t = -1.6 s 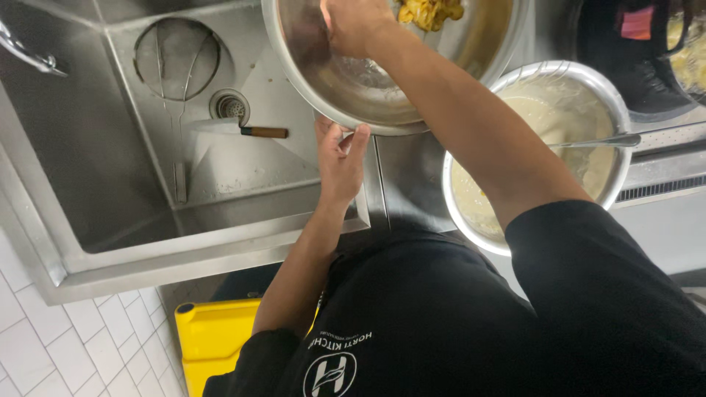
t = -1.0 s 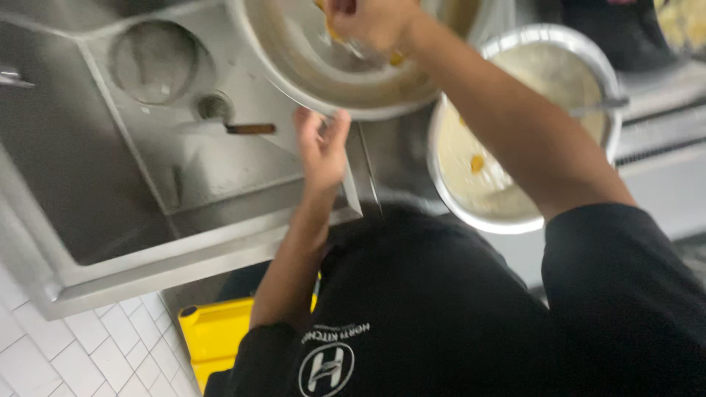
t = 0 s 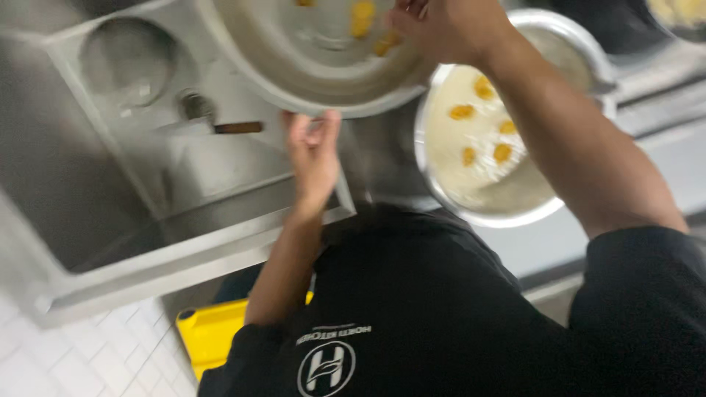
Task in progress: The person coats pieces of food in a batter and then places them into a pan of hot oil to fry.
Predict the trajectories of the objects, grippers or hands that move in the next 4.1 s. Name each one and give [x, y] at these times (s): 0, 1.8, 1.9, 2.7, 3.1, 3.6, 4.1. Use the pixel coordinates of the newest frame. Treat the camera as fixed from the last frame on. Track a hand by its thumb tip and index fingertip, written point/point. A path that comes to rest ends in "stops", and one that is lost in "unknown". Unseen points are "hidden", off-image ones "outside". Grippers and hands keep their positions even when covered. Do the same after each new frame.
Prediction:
steel bowl of batter: [515, 117] [515, 117] [515, 117] [515, 117] [523, 104] [491, 94] [474, 72]
metal fork: [601, 88] [601, 88] [601, 88] [601, 88] [575, 78] [575, 66] [521, 43]
oval yellow food piece: [461, 111] [461, 111] [461, 111] [461, 111] [461, 111] [461, 111] [438, 81]
knobbly yellow food piece: hidden [390, 38] [386, 40] [440, 56] outside stops
left hand: [331, 114]/[327, 99] [334, 106]/[330, 98] [332, 105]/[326, 99] [369, 128]/[372, 127] [450, 158]/[437, 136] [422, 173]/[417, 138] [417, 164]/[403, 128]
right hand: [392, 20]/[401, 13] [376, 7]/[386, 11] [376, 32]/[384, 13] [462, 57]/[450, 45] [556, 79]/[558, 69] [568, 83]/[575, 84] [538, 61]/[547, 67]

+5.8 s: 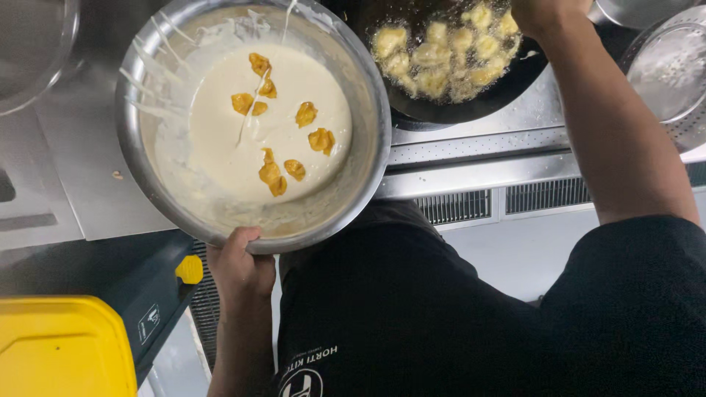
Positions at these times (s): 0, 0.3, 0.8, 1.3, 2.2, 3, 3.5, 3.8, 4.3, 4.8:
steel bowl of batter: [254, 119] [254, 116] [298, 112] [295, 117] [287, 117] [248, 122] [251, 121] [248, 122] [269, 118] [262, 117]
metal fork: hidden hidden hidden [287, 120] [258, 125] outside outside [408, 12] [244, 137] [162, 154]
plump yellow food piece: [245, 104] [245, 104] [245, 104] [224, 118] [205, 124] outside hidden hidden hidden hidden
left hand: [263, 231]/[250, 219] [254, 227]/[236, 191] [271, 211]/[258, 173] [272, 216]/[257, 174] [272, 218]/[248, 174] [251, 222]/[231, 186] [250, 224]/[231, 186] [250, 224]/[234, 185] [258, 221]/[236, 180] [258, 221]/[234, 181]

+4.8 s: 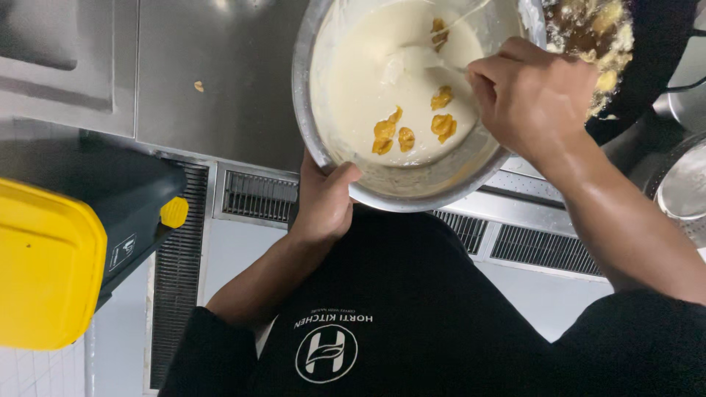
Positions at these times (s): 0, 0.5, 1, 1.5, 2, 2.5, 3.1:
metal fork: [452, 68] [452, 59] [431, 77] [444, 40] [441, 22] [453, 18] [478, 5]
right hand: [485, 69]/[487, 74] [477, 59]/[483, 64] [451, 86]/[454, 83] [481, 70]/[482, 58] [476, 38]/[474, 34] [490, 30]/[484, 26] [521, 34]/[515, 28]

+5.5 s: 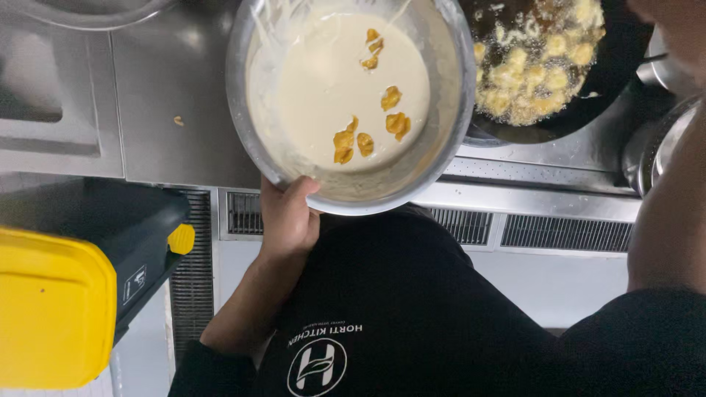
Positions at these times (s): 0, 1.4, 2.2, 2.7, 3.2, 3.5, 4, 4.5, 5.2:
steel bowl of batter: [351, 86] [359, 91] [339, 86] [333, 84] [342, 87] [357, 86] [356, 86] [352, 88] [343, 87]
metal fork: hidden [429, 57] [517, 34] [560, 23] [501, 52] [453, 76] [451, 96] [448, 97] [483, 63]
knobbly yellow food piece: [373, 47] [374, 36] [472, 24] [518, 19] hidden hidden hidden hidden hidden
small oval yellow food piece: [390, 98] [390, 98] [390, 98] [390, 98] [390, 98] [390, 98] [402, 96] [408, 94] [428, 50]
right hand: [611, 2]/[610, 3] [453, 66]/[457, 61] [603, 10]/[614, 14] [587, 36]/[578, 47] [604, 28]/[612, 19] [470, 75]/[482, 73] [481, 89]/[492, 84] [472, 95]/[485, 93] [526, 68]/[524, 74]

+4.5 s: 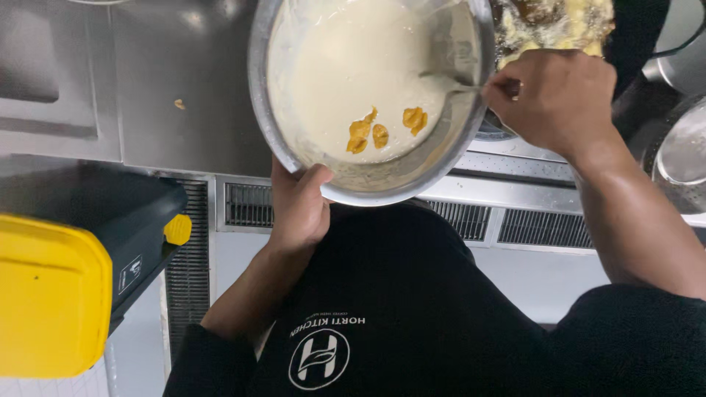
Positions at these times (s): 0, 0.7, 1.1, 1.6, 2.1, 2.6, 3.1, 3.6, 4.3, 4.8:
steel bowl of batter: [373, 75] [364, 74] [358, 69] [357, 67] [376, 71] [384, 72] [390, 72] [373, 72] [370, 68] [365, 67]
metal fork: [469, 88] [504, 55] [584, 14] [577, 24] [538, 59] [487, 105] [485, 111] [464, 108] [473, 101] [462, 129]
small oval yellow food piece: [430, 83] [451, 39] [544, 3] [535, 19] hidden hidden hidden hidden hidden hidden
round yellow food piece: [415, 119] [415, 119] [415, 119] [415, 119] [415, 119] [415, 119] [445, 109] [416, 111] [419, 92] [417, 106]
right hand: [494, 86]/[507, 85] [548, 60]/[545, 67] [607, 26]/[614, 26] [602, 44]/[595, 52] unknown

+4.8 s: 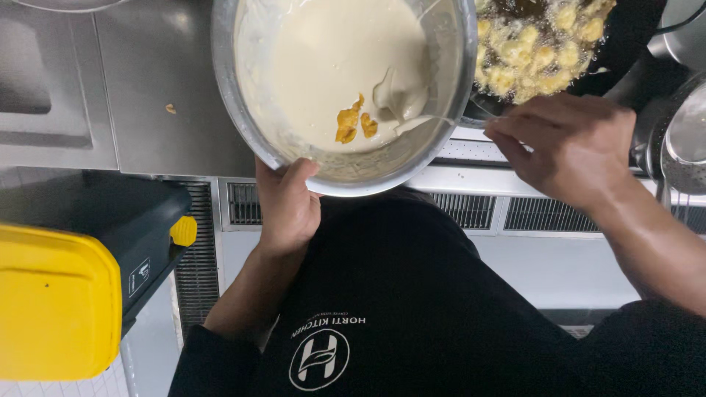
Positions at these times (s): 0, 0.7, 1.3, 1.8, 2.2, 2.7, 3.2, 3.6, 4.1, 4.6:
steel bowl of batter: [344, 63] [353, 63] [331, 61] [333, 61] [326, 65] [357, 66] [350, 69] [353, 68] [337, 63] [337, 62]
metal fork: [447, 119] [430, 103] [568, 17] [530, 39] [493, 61] [438, 94] [430, 93] [409, 138] [549, 14] [578, 25]
round yellow food piece: [397, 99] [374, 98] [534, 4] hidden hidden hidden hidden hidden hidden hidden
small yellow food piece: [368, 126] [368, 126] [368, 126] [368, 126] [368, 126] [368, 126] [365, 122] [355, 151] [489, 5] [555, 6]
right hand: [494, 126]/[504, 124] [460, 104]/[464, 102] [592, 25]/[598, 25] [620, 14]/[616, 28] unknown

